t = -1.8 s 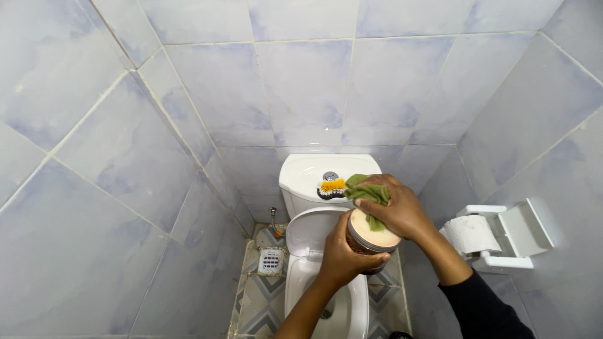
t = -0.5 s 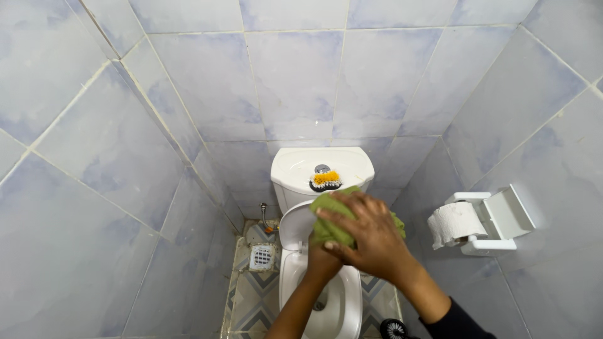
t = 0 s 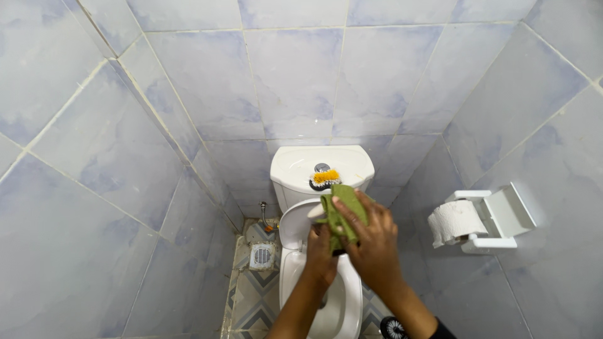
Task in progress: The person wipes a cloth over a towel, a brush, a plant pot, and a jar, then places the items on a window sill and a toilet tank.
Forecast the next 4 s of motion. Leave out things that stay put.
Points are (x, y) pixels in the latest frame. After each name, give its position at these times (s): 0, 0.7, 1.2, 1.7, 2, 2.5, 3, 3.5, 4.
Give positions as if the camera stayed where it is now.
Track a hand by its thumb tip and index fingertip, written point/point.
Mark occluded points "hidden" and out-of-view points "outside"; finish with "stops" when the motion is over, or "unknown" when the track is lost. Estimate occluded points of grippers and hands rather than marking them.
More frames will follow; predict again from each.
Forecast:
brown jar with cream lid: (330, 226) (339, 221) (339, 228) (333, 214) (313, 200) (319, 212) (313, 193) (331, 131) (335, 120)
green cloth: (346, 213) (371, 227) (368, 213) (363, 255) (379, 210) (347, 144) (349, 144) hidden hidden
left hand: (331, 219)/(335, 212) (319, 217)/(321, 209) (327, 227)/(336, 211) (354, 229)/(313, 196) (333, 208)/(296, 192) (336, 212)/(303, 201) (327, 190)/(300, 182) (337, 138)/(306, 119) (334, 134)/(304, 106)
right hand: (341, 227)/(343, 200) (370, 217)/(370, 209) (371, 205)/(359, 206) (364, 224)/(350, 227) (378, 201)/(376, 200) (351, 157)/(350, 138) (335, 182)/(337, 149) (327, 147)/(351, 95) (316, 153)/(351, 92)

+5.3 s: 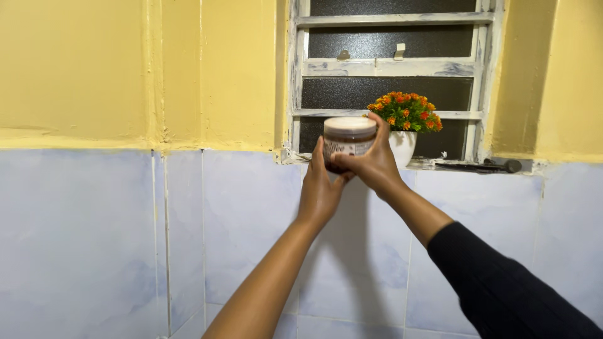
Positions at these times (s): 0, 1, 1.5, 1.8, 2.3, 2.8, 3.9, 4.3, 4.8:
left hand: (352, 175)/(316, 138) (343, 157)/(325, 126) (344, 157)/(331, 135) (342, 158)/(333, 142) (341, 165)/(329, 136) outside/(381, 323) outside outside outside
right hand: (335, 160)/(372, 114) (334, 147)/(369, 127) (343, 152)/(354, 130) (346, 152)/(361, 131) (341, 154)/(360, 123) (395, 308)/(389, 291) outside outside outside

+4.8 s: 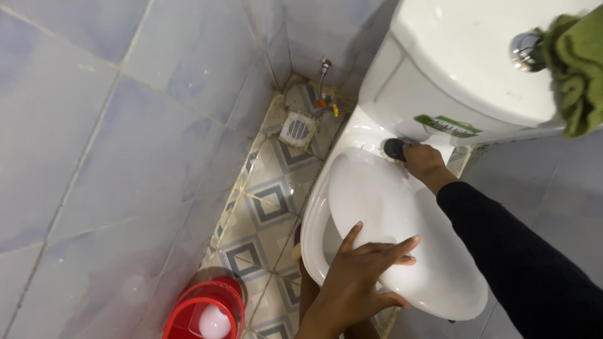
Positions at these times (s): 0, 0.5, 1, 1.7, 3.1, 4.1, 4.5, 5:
green cloth: (575, 71) (575, 71) (575, 71) (575, 71) (575, 71) (567, 121) outside outside
black scrub brush with yellow and white bristles: (398, 150) (397, 147) (432, 143) outside (564, 145) (486, 152) (525, 149) outside
white toilet lid: (405, 235) (405, 228) (428, 233) (455, 156) (397, 147) stops
left hand: (410, 314)/(413, 235) (410, 306)/(408, 231) (431, 310)/(422, 242) (483, 136)/(480, 126) (596, 185)/(553, 90) (462, 131)/(458, 116) (523, 127)/(468, 98) outside/(560, 98)
right hand: (406, 165)/(410, 153) (406, 153)/(404, 151) (433, 167)/(438, 156) outside (522, 186)/(515, 186) (568, 139)/(577, 99) (585, 264)/(589, 241) outside

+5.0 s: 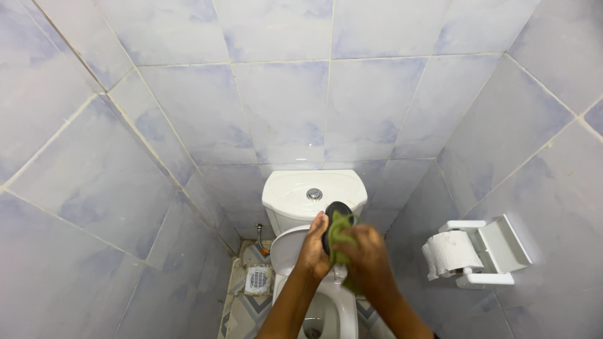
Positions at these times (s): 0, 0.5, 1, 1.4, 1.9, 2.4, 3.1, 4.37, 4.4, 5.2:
green cloth: (343, 240) (390, 224) (352, 230) (356, 243) (355, 239) (343, 242) (326, 244) (365, 259) (370, 257) (364, 236)
black scrub brush with yellow and white bristles: (336, 224) (356, 243) (341, 241) (343, 240) (336, 234) (328, 235) (302, 221) (349, 236) stops
left hand: (323, 217)/(323, 210) (346, 233)/(345, 219) (349, 236)/(330, 217) (347, 231)/(331, 211) (327, 226)/(331, 213) (318, 228)/(321, 217) (291, 218)/(303, 212) (363, 260)/(336, 203) (362, 261)/(337, 203) (339, 229)/(342, 213)
right hand: (348, 256)/(336, 244) (395, 218)/(391, 203) (351, 232)/(345, 219) (358, 253)/(353, 232) (353, 244)/(351, 224) (345, 256)/(330, 236) (334, 263)/(322, 255) (380, 231)/(357, 224) (385, 230)/(359, 223) (348, 266)/(355, 232)

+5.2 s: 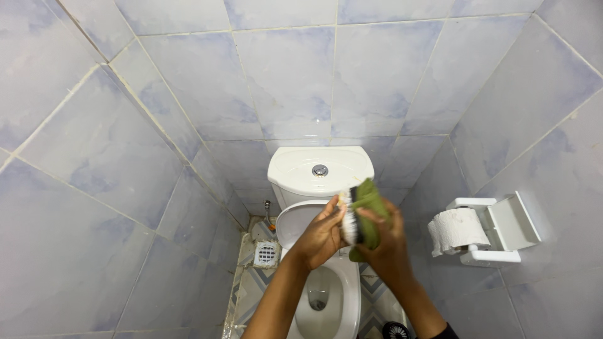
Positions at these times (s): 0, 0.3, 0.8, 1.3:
green cloth: (368, 213) (365, 212) (340, 224) (340, 221)
black scrub brush with yellow and white bristles: (351, 217) (345, 218) (324, 202) (326, 210)
left hand: (342, 206)/(347, 190) (355, 217)/(334, 194) (310, 196)/(330, 194) (316, 206)/(326, 199)
right hand: (351, 243)/(359, 209) (363, 223)/(353, 203) (339, 242)/(331, 223) (341, 245)/(333, 231)

